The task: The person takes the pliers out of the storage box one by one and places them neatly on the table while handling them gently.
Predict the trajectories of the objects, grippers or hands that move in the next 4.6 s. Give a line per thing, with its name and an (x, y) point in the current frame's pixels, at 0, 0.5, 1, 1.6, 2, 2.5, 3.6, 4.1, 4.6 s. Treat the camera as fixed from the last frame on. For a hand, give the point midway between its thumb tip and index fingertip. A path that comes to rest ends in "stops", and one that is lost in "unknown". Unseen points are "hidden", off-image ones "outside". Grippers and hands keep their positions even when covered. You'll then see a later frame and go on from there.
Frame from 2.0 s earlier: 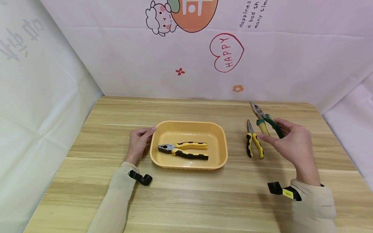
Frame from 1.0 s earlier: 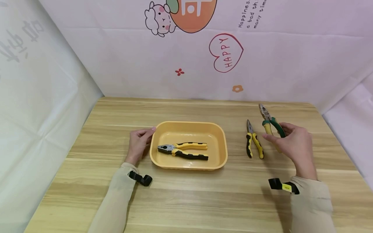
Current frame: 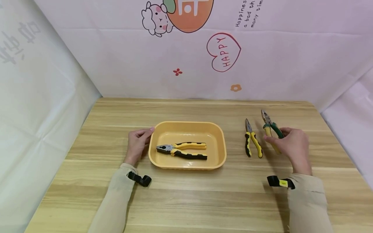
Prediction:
right hand: (274, 135) (275, 137) (274, 139) (273, 141) stops

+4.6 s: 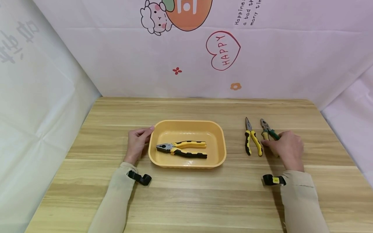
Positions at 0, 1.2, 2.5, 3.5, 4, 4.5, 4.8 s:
right hand: (272, 142) (272, 144) (271, 126) (258, 125) (249, 129) (233, 133) (225, 134)

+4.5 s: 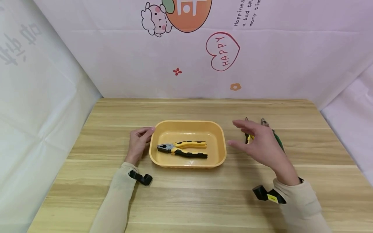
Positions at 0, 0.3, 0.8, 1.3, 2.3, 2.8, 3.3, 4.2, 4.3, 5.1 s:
right hand: (233, 133) (225, 134) (212, 136) (199, 139) (186, 143) (186, 147) stops

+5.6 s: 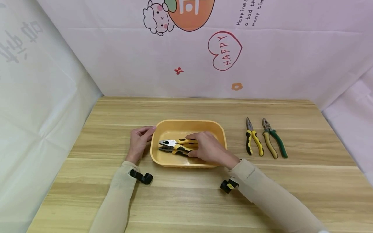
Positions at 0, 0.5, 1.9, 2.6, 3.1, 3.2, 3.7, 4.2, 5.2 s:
large yellow and black combination pliers: (181, 145) (182, 141) (196, 132) (207, 129) (217, 128) (219, 128) (228, 127) (235, 126) (253, 125)
right hand: (190, 146) (191, 143) (206, 136) (218, 135) (226, 134) (228, 134) (237, 133) (243, 134) (259, 133)

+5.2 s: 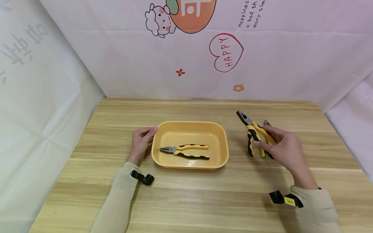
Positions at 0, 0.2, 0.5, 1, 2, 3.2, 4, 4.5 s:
large yellow and black combination pliers: (254, 127) (259, 126) (266, 126) (275, 128) (293, 131) (295, 132) (292, 132) (291, 132)
right hand: (261, 135) (266, 134) (273, 134) (282, 135) (298, 139) (301, 139) (298, 138) (298, 139)

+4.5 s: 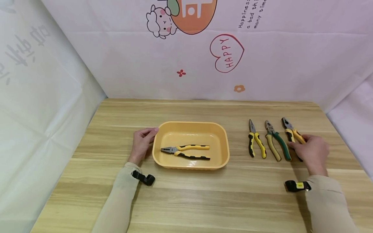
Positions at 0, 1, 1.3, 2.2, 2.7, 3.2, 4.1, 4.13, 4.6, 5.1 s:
right hand: (299, 139) (299, 140) (299, 140) (300, 139) (300, 140) (304, 137) (280, 127) (279, 127) (264, 131) (248, 137)

